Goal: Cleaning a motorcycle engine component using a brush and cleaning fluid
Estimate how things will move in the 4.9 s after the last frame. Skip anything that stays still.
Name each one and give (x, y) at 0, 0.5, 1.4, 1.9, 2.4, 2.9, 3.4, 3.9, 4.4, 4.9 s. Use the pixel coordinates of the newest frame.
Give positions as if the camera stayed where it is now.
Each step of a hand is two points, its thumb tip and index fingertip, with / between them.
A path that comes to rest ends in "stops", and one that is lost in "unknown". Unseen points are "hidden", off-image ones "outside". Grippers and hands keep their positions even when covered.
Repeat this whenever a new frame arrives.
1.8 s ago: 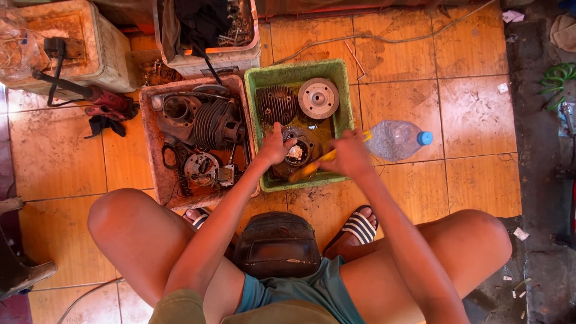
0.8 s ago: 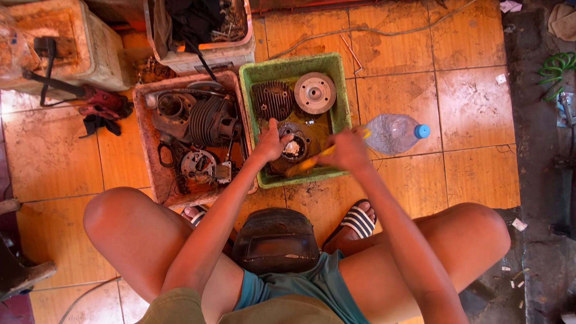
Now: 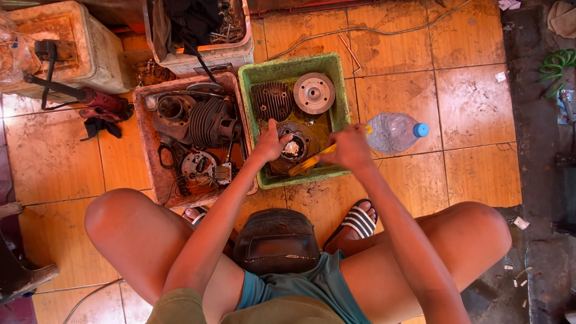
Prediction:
yellow-handled wire brush: (329, 150) (334, 146) (321, 155) (312, 165) (326, 152) (331, 150) (314, 162) (315, 167) (322, 155) (330, 146)
right hand: (317, 159)/(329, 149) (322, 157)/(335, 145) (310, 164)/(318, 153) (303, 173)/(311, 163) (314, 163)/(325, 151) (320, 160)/(331, 149) (305, 172)/(310, 161) (315, 178)/(314, 165) (311, 164)/(322, 150) (316, 157)/(329, 143)

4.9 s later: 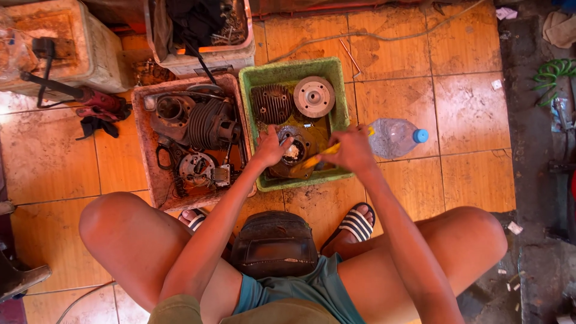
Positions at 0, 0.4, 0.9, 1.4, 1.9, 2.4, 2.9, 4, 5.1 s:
yellow-handled wire brush: (331, 150) (335, 150) (326, 155) (313, 165) (328, 153) (326, 155) (313, 165) (315, 163) (319, 159)
right hand: (317, 160)/(331, 147) (323, 158)/(337, 146) (314, 164)/(327, 150) (302, 178)/(313, 164) (316, 164)/(329, 151) (313, 164)/(325, 150) (303, 175)/(315, 160) (304, 173)/(315, 160) (306, 168)/(319, 157)

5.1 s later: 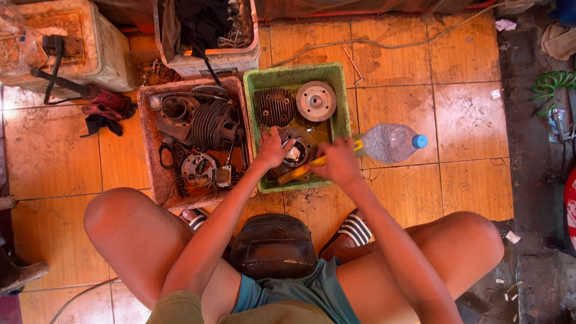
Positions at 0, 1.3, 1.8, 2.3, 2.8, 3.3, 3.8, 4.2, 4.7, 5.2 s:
yellow-handled wire brush: (320, 162) (314, 168) (327, 159) (318, 163) (308, 172) (317, 163) (321, 161) (318, 162) (306, 172) (315, 161)
right hand: (306, 170)/(320, 159) (305, 178)/(317, 166) (316, 165)/(330, 156) (306, 172)/(319, 162) (297, 179)/(309, 168) (303, 170)/(319, 162) (309, 167)/(322, 158) (303, 169)/(316, 160) (294, 179)/(307, 168) (305, 167)/(316, 159)

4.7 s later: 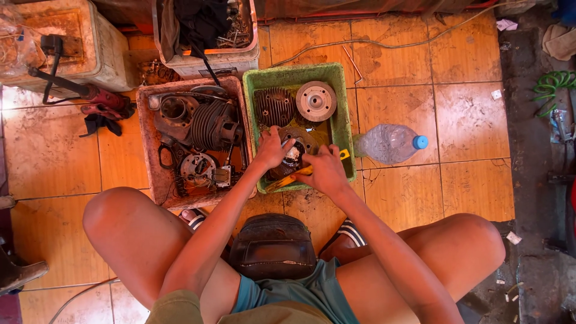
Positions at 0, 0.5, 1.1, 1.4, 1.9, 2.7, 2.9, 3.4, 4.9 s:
yellow-handled wire brush: (306, 171) (315, 160) (305, 169) (307, 168) (306, 167) (315, 158) (310, 165) (308, 168) (321, 162)
right hand: (294, 178)/(307, 167) (305, 167)/(316, 158) (293, 176)/(305, 166) (296, 175)/(306, 167) (294, 174)/(306, 166) (303, 166)/(315, 157) (299, 172)/(309, 163) (299, 175)/(308, 165) (309, 169)/(320, 159)

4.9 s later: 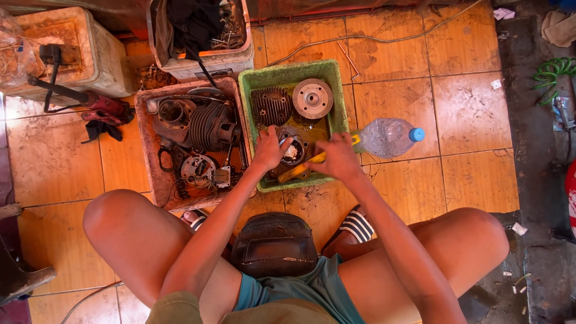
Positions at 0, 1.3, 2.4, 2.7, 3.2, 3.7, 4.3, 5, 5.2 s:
yellow-handled wire brush: (318, 159) (333, 149) (311, 150) (316, 150) (322, 128) (313, 132) (316, 136) (306, 134) (302, 133)
left hand: (291, 138)/(276, 130) (291, 136)/(276, 128) (277, 134)/(277, 139) (279, 134)/(277, 139) (278, 133)/(277, 138) (277, 140)/(264, 146) (289, 158)/(266, 151) (282, 152)/(267, 150) (278, 152)/(262, 149)
right hand: (307, 167)/(317, 157) (321, 156)/(333, 147) (323, 160)/(313, 146) (325, 164)/(317, 155) (303, 151)/(328, 128) (295, 145)/(319, 135) (300, 156)/(321, 144) (287, 154)/(308, 135) (284, 153)/(303, 134)

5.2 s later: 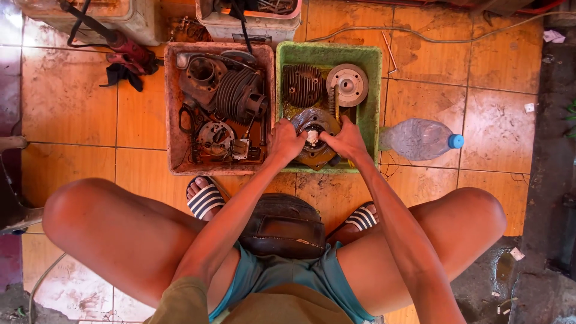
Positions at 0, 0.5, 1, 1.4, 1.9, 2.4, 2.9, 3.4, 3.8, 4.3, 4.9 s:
yellow-handled wire brush: (337, 118) (295, 126) (296, 130) (304, 130) (293, 139) (309, 145) (310, 144) (310, 147) (295, 150) (298, 153) (296, 149)
round dark metal engine part with a central bore: (313, 137) (274, 146) (277, 148) (275, 147) (275, 149) (287, 147) (278, 149) stops
left hand: (306, 133)/(289, 127) (267, 142)/(250, 136) (270, 144)/(253, 137) (268, 142)/(256, 136) (277, 134)/(258, 128) (286, 137)/(267, 127) (273, 139)/(255, 128) (274, 141)/(262, 136) (269, 144)/(261, 136) stops
right hand: (317, 135)/(337, 119) (272, 146)/(296, 130) (281, 145)/(301, 132) (297, 133)/(309, 135) (301, 156)/(295, 133) (311, 159)/(310, 141) (292, 154)/(315, 138) (294, 158)/(314, 142) (298, 174)/(295, 153) (301, 179)/(299, 159) (297, 171)/(295, 151)

